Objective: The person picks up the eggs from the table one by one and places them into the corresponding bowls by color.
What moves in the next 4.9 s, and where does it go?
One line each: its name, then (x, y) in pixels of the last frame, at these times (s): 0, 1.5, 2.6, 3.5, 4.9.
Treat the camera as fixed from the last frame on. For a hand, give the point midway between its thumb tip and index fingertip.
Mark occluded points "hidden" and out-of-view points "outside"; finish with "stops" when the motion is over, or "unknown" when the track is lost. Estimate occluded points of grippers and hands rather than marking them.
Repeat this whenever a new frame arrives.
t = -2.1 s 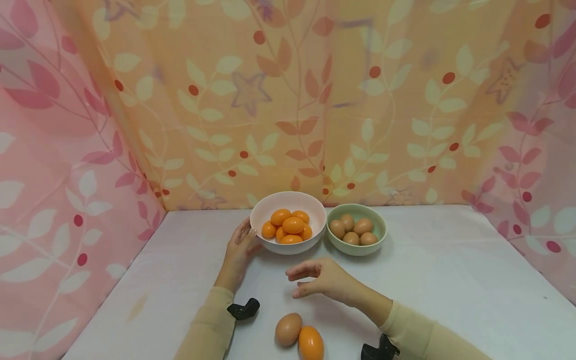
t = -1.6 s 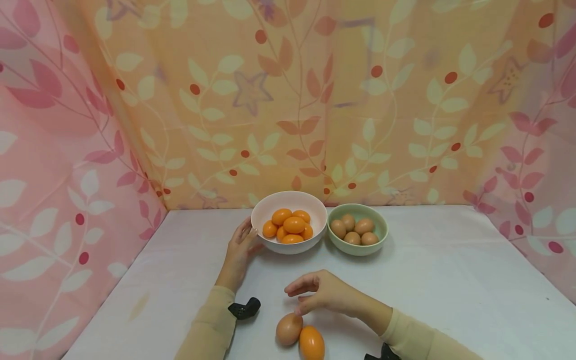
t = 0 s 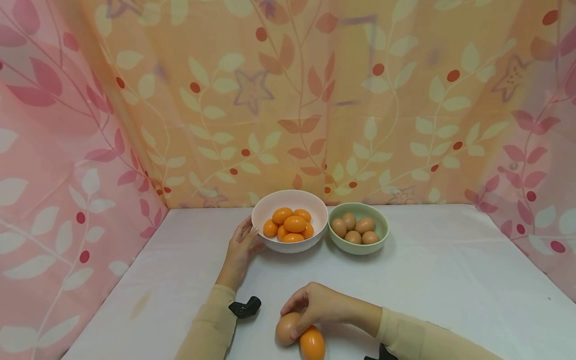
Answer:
brown egg: (288, 328) (319, 282) (351, 233) (356, 222) (359, 223)
right hand: (285, 328) (316, 280) (350, 230) (354, 218) (345, 234)

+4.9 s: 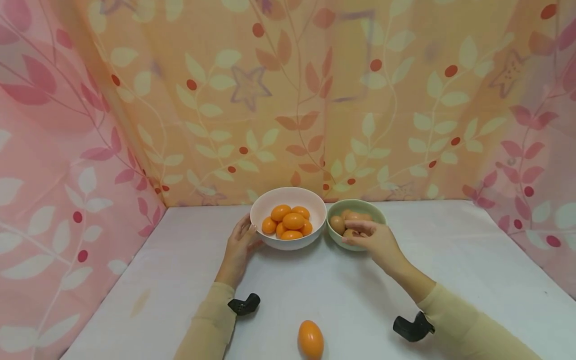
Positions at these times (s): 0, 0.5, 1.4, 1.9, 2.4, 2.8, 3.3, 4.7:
orange egg: (311, 339) (311, 339) (311, 339) (310, 341) (307, 342) (299, 312) (290, 247) (279, 216)
right hand: (343, 231) (328, 270) (312, 319) (306, 334) (303, 342) (295, 306) (287, 243) (270, 228)

